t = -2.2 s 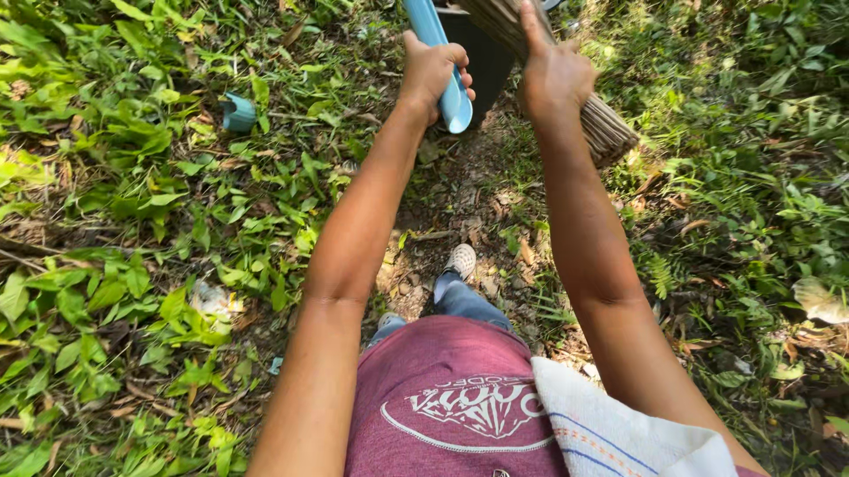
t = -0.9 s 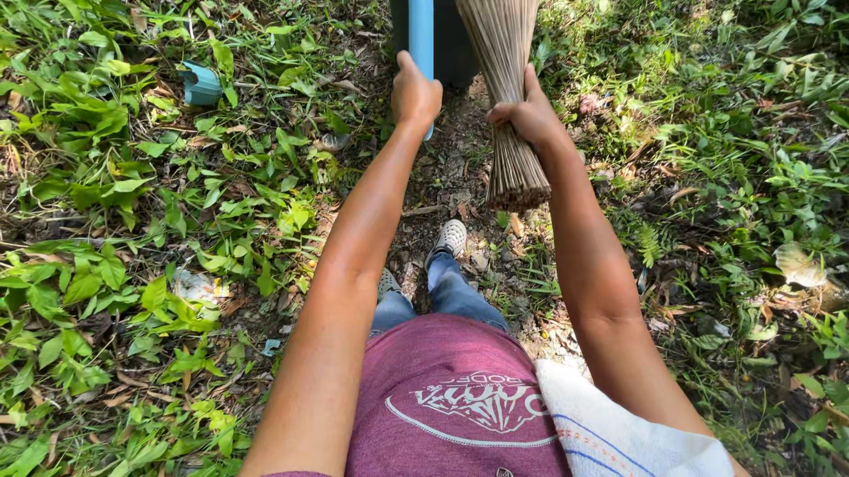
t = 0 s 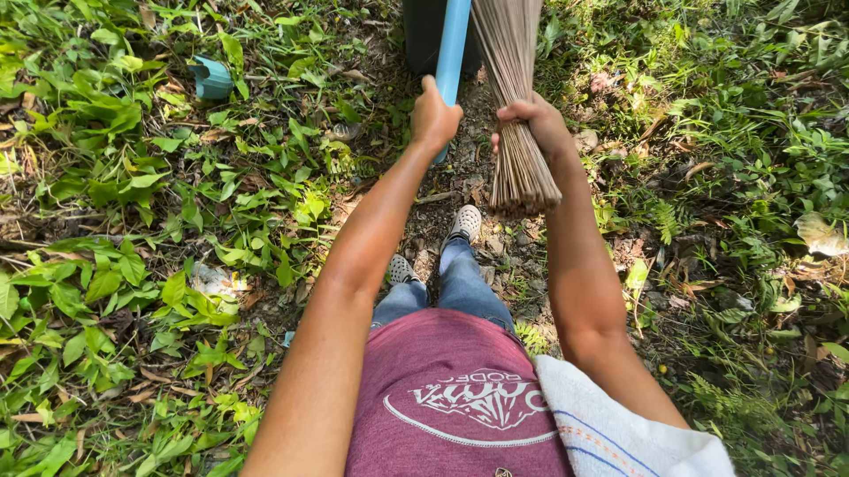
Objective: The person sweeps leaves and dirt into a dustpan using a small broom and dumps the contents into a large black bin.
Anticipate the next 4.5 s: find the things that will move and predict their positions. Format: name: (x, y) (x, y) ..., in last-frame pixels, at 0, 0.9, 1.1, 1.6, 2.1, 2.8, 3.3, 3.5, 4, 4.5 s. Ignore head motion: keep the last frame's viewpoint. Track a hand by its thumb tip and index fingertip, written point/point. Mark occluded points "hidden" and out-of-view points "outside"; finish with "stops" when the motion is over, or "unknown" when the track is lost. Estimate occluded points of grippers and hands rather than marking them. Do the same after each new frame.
light blue long-handled dustpan: (456, 24) (338, 140) (316, 161) (372, 178) (417, 189) (421, 169) (432, 163) (431, 158) (426, 166) (412, 177)
brown stick broom: (512, 66) (451, 215) (443, 235) (513, 225) (512, 216) (559, 158) (529, 132) (555, 69) (530, 89) (491, 141)
right hand: (503, 115)/(506, 104) (454, 243)/(454, 247) (449, 245)/(452, 243) (502, 255)/(500, 256) (511, 257)/(512, 240) (584, 214)/(594, 176) (587, 133)/(557, 121) (580, 73)/(558, 57) (579, 62)/(545, 65) (536, 129)/(516, 124)

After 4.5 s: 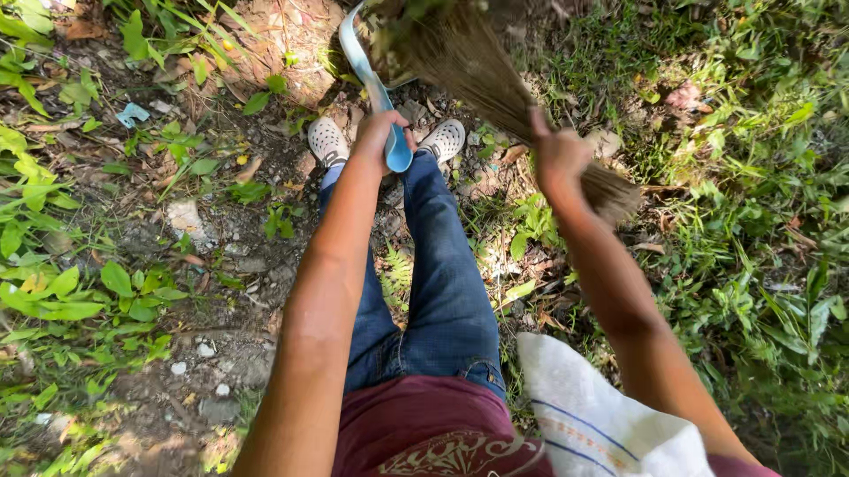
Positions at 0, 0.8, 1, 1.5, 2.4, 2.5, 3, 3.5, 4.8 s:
light blue long-handled dustpan: (369, 73) (356, 79) (351, 74) (334, 72) (329, 46) (328, 48) (329, 63) (302, 91) outside
brown stick broom: (504, 98) (593, 145) (543, 157) (514, 193) (460, 93) (442, 104) (443, 101) (405, 135) (679, 161)
left hand: (403, 119)/(402, 125) (386, 143)/(386, 147) (384, 139)/(381, 143) (361, 137)/(358, 139) (365, 96)/(366, 99) (364, 97)/(366, 99) (378, 114)/(378, 119) (369, 154)/(369, 161) (515, 68)/outside
right hand: (559, 134)/(547, 104) (612, 200)/(617, 156) (552, 192)/(561, 160) (514, 242)/(529, 210) (487, 137)/(488, 99) (489, 166)/(479, 122) (485, 146)/(479, 112) (459, 181)/(445, 142) (600, 270)/(688, 224)

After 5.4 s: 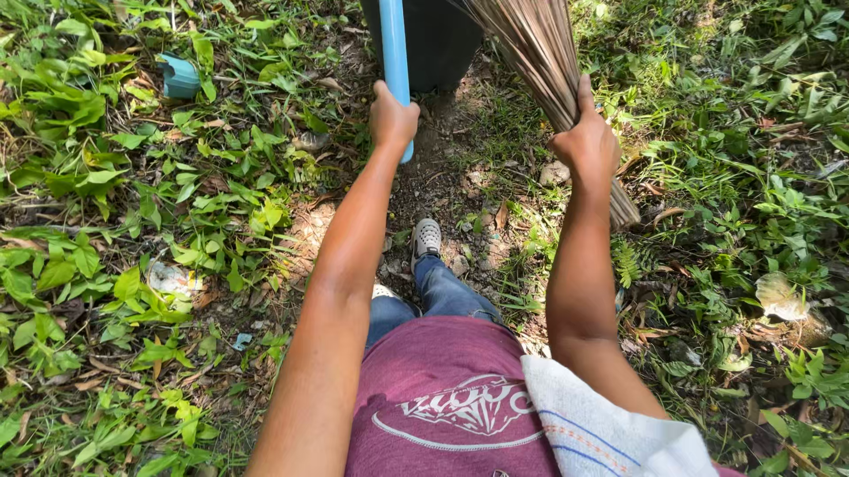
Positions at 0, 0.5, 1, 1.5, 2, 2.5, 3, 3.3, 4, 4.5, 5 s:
light blue long-handled dustpan: (393, 27) (410, 10) (407, 18) (372, 97) (382, 162) (467, 180) (557, 160) (570, 145) (551, 104) (534, 101) (554, 110)
brown stick broom: (549, 66) (528, 48) (463, 104) (469, 168) (495, 219) (589, 244) (716, 275) (642, 232) (643, 245) (556, 201) (650, 387)
left hand: (410, 106)/(385, 90) (412, 87)/(391, 63) (421, 122)/(396, 107) (393, 172)/(375, 163) (382, 237)/(371, 220) (423, 273)/(413, 255) (522, 226)/(519, 223) (564, 185)/(561, 187) (540, 138)/(538, 139) (519, 131)/(517, 131) (524, 129)/(522, 127)
right hand: (565, 148)/(586, 77) (554, 128)/(569, 67) (472, 196)/(495, 162) (479, 262)/(483, 229) (486, 283)/(491, 266) (567, 308)/(591, 286) (711, 308)/(731, 299) (661, 278)/(665, 254) (644, 293)/(668, 259) (546, 254)/(573, 230) (617, 407)/(664, 409)

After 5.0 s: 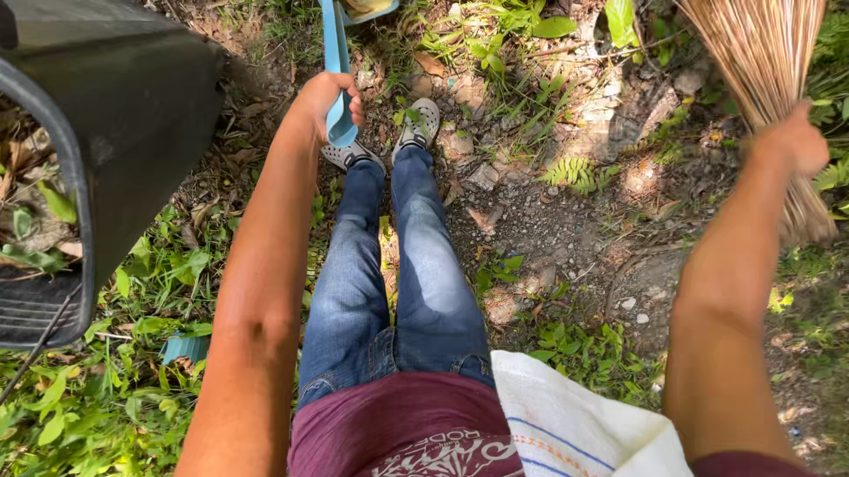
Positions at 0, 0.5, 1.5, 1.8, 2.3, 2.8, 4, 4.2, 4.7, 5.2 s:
light blue long-handled dustpan: (337, 19) (356, 5) (361, 14) (363, 8) (440, 8) (431, 27) (369, 9) outside outside (320, 3)
brown stick broom: (769, 86) (699, 101) (569, 43) (631, 90) (655, 100) (586, 114) (691, 87) (660, 37) (658, 26) (586, 43)
left hand: (355, 90)/(350, 89) (367, 90)/(363, 90) (395, 82)/(395, 87) (395, 93)/(393, 96) (433, 105)/(429, 109) (449, 116)/(446, 117) (403, 104)/(402, 110) (386, 76)/(385, 80) (393, 71)/(387, 72) (364, 64)/(360, 66)
right hand: (747, 151)/(807, 95) (711, 176)/(751, 109) (581, 101)/(607, 46) (630, 182)/(671, 128) (603, 152)/(635, 136) (591, 211)/(621, 161) (685, 163)/(721, 107) (661, 93)/(693, 39) (645, 90)/(668, 46) (624, 116)/(638, 41)

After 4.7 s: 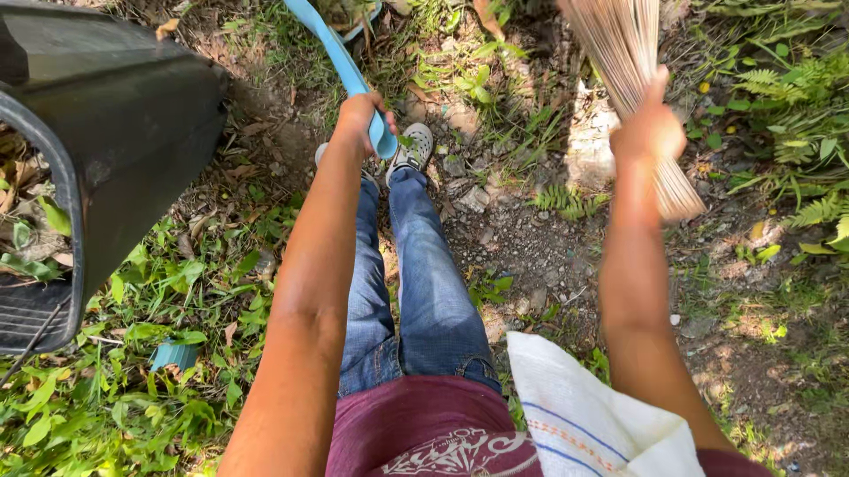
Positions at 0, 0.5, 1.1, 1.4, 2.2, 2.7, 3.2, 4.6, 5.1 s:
light blue long-handled dustpan: (328, 32) (316, 40) (312, 27) (314, 25) (295, 31) (295, 27) (287, 12) outside (295, 5)
brown stick broom: (631, 73) (562, 86) (626, 8) (474, 32) outside outside outside outside outside
left hand: (382, 103)/(378, 103) (356, 95)/(352, 97) (357, 97)/(357, 100) (370, 82)/(369, 84) (345, 75)/(347, 79) (345, 72)/(347, 76) (339, 44)/(341, 49) (361, 47)/(362, 51) (347, 53)/(347, 55)
right hand: (620, 130)/(642, 91) (598, 155)/(609, 87) (679, 58)/outside (532, 83)/(533, 32) (468, 9)/outside (517, 97)/(522, 7) (515, 68)/outside (435, 73)/outside outside

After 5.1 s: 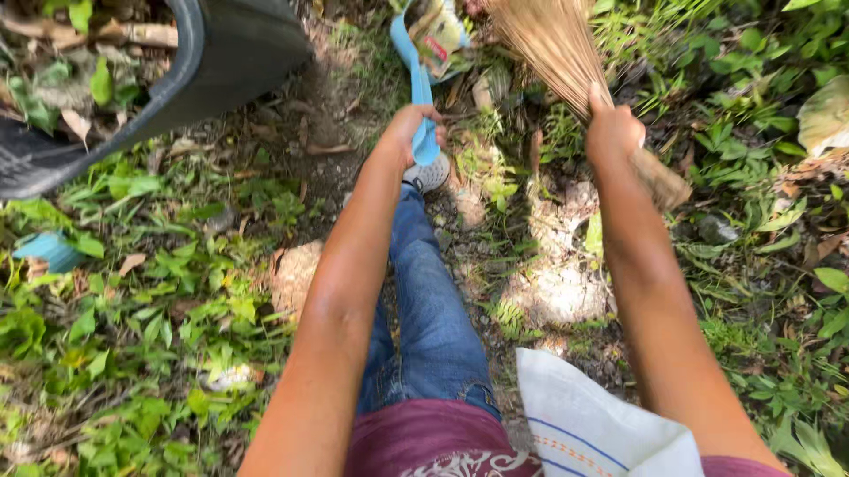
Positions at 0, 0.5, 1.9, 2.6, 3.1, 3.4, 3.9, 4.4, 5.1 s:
light blue long-handled dustpan: (422, 58) (418, 67) (404, 70) (364, 99) (351, 117) (348, 119) (341, 114) (353, 125) (347, 139)
brown stick broom: (578, 77) (658, 66) (479, 120) (477, 178) (473, 231) (466, 240) (425, 207) (448, 218) (408, 186)
left hand: (436, 115)/(434, 115) (435, 121)/(433, 122) (417, 128)/(414, 127) (373, 179)/(369, 175) (362, 171)/(357, 168) (356, 178)/(353, 173) (352, 177)/(350, 174) (357, 185)/(354, 182) (359, 203)/(356, 204)
right hand: (593, 124)/(589, 86) (659, 95)/(661, 58) (521, 156)/(523, 128) (507, 249)/(516, 209) (482, 278)/(492, 269) (473, 321)/(497, 280) (442, 284)/(464, 245) (454, 274)/(475, 256) (425, 230)/(442, 211)

